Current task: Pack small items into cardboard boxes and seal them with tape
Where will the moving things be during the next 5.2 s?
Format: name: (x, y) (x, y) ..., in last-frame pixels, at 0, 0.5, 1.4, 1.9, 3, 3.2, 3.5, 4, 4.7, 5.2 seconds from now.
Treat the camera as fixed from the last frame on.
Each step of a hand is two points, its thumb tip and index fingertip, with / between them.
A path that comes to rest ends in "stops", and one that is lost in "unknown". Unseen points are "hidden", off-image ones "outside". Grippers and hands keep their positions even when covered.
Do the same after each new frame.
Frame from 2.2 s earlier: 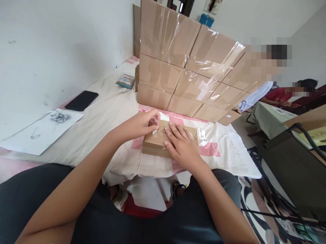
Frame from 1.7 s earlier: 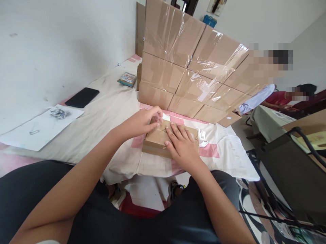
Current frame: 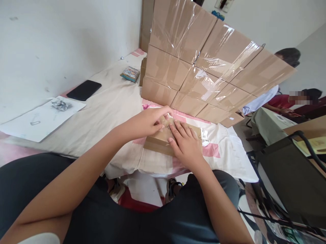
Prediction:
taped brown cardboard box: (169, 138) (169, 139) (170, 136) (170, 135) (169, 138) (169, 138) (169, 138) (178, 131) (179, 137) (177, 137)
left hand: (162, 126)/(170, 120) (161, 126)/(172, 118) (162, 128)/(165, 110) (162, 127)/(166, 110) (163, 117)/(158, 121) (162, 115)/(157, 122) (161, 115)/(155, 122) (151, 108)/(153, 115) (166, 122)/(163, 115) (162, 127)/(155, 122)
right hand: (170, 138)/(170, 125) (169, 138)/(170, 125) (168, 138)/(169, 126) (168, 139)/(168, 126) (160, 146)/(163, 129) (161, 147)/(163, 129) (170, 149)/(167, 132) (204, 146)/(207, 122) (190, 157)/(198, 135) (186, 155)/(196, 130)

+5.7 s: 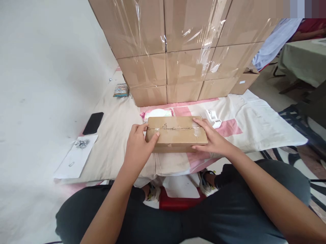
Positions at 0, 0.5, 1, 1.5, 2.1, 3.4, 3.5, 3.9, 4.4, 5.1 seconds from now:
taped brown cardboard box: (176, 134) (174, 133) (175, 134) (176, 133) (178, 133) (182, 148) (182, 138) (178, 142) (165, 148) (153, 151)
left hand: (156, 134)/(151, 126) (161, 137)/(146, 121) (160, 135)/(153, 116) (160, 130)/(154, 114) (159, 130)/(155, 120) (155, 153)/(166, 154) (154, 151)/(163, 148) (154, 154)/(160, 152) (143, 155)/(142, 147) (113, 150)/(109, 145)
right hand: (192, 148)/(192, 119) (189, 149)/(189, 119) (189, 149)/(189, 121) (190, 149)/(190, 119) (192, 149)/(193, 118) (199, 146)/(193, 119) (198, 148)/(195, 118) (206, 149)/(190, 119) (193, 137)/(181, 123) (173, 128)/(175, 133)

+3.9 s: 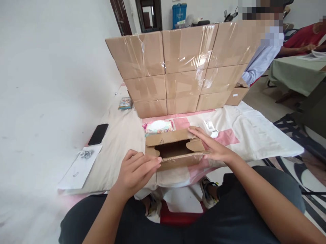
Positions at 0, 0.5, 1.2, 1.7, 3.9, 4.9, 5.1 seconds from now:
taped brown cardboard box: (176, 152) (164, 157) (153, 160) (146, 163) (114, 183) (123, 183) (125, 183)
pink and white wipes pack: (160, 127) (160, 127) (160, 127) (160, 127) (155, 148) (151, 161) (151, 163)
left hand: (154, 163)/(159, 161) (144, 164)/(144, 156) (119, 159)/(116, 155) (112, 156)/(106, 143) (96, 202)/(98, 211) (97, 218)/(100, 226) (99, 216)/(103, 222)
right hand: (201, 158)/(187, 130) (189, 147)/(179, 134) (172, 139)/(174, 143) (167, 141)/(172, 146) (140, 162)/(140, 141) (151, 171)/(140, 156) (152, 171)/(139, 158)

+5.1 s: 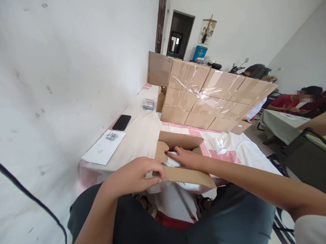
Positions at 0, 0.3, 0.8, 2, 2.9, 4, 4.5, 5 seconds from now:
taped brown cardboard box: (182, 160) (186, 159) (197, 149) (216, 149) (207, 154) (203, 153) (195, 155) (203, 154)
left hand: (160, 179)/(163, 184) (162, 172)/(165, 176) (166, 145)/(168, 145) (168, 141)/(169, 141) (172, 140)/(170, 139) (170, 145)/(164, 140) (171, 140)/(161, 142) (169, 134)/(165, 141)
right hand: (176, 166)/(166, 152) (180, 156)/(175, 153) (203, 151)/(196, 145) (202, 154)/(194, 150) (204, 153)/(196, 151) (199, 158)/(194, 151) (199, 156)/(192, 150) (202, 184)/(210, 157)

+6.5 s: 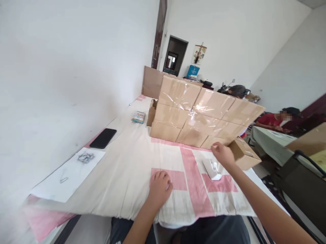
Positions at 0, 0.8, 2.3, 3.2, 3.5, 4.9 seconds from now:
cardboard box with torn flaps: (152, 113) (152, 113) (151, 109) (120, 80) (149, 144) (192, 173)
blue and yellow packet: (139, 117) (139, 117) (137, 117) (120, 115) (149, 174) (263, 163)
right hand: (212, 148)/(211, 147) (136, 136)/(135, 140) (144, 107)/(148, 105) (132, 108)/(135, 112) (171, 169)/(172, 174) (256, 175)/(267, 157)

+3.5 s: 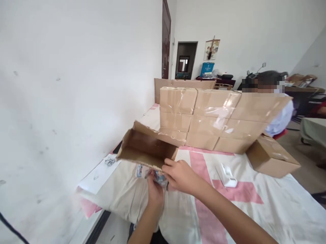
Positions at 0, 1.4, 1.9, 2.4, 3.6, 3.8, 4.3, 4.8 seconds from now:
cardboard box with torn flaps: (149, 149) (191, 176) (191, 176) (191, 176) (207, 170) (210, 169) (209, 169) (207, 169)
blue and yellow packet: (152, 176) (273, 170) (184, 164) (180, 164) (199, 170) (203, 171) hidden hidden
left hand: (155, 169)/(156, 167) (136, 220)/(135, 219) (133, 227)/(134, 211) (138, 221)/(139, 211) (140, 220)/(140, 212) (139, 219)/(139, 212) (136, 210)/(137, 202) unknown
right hand: (166, 171)/(167, 176) (245, 179)/(267, 159) (192, 173)/(190, 173) (185, 170)/(178, 165) unknown

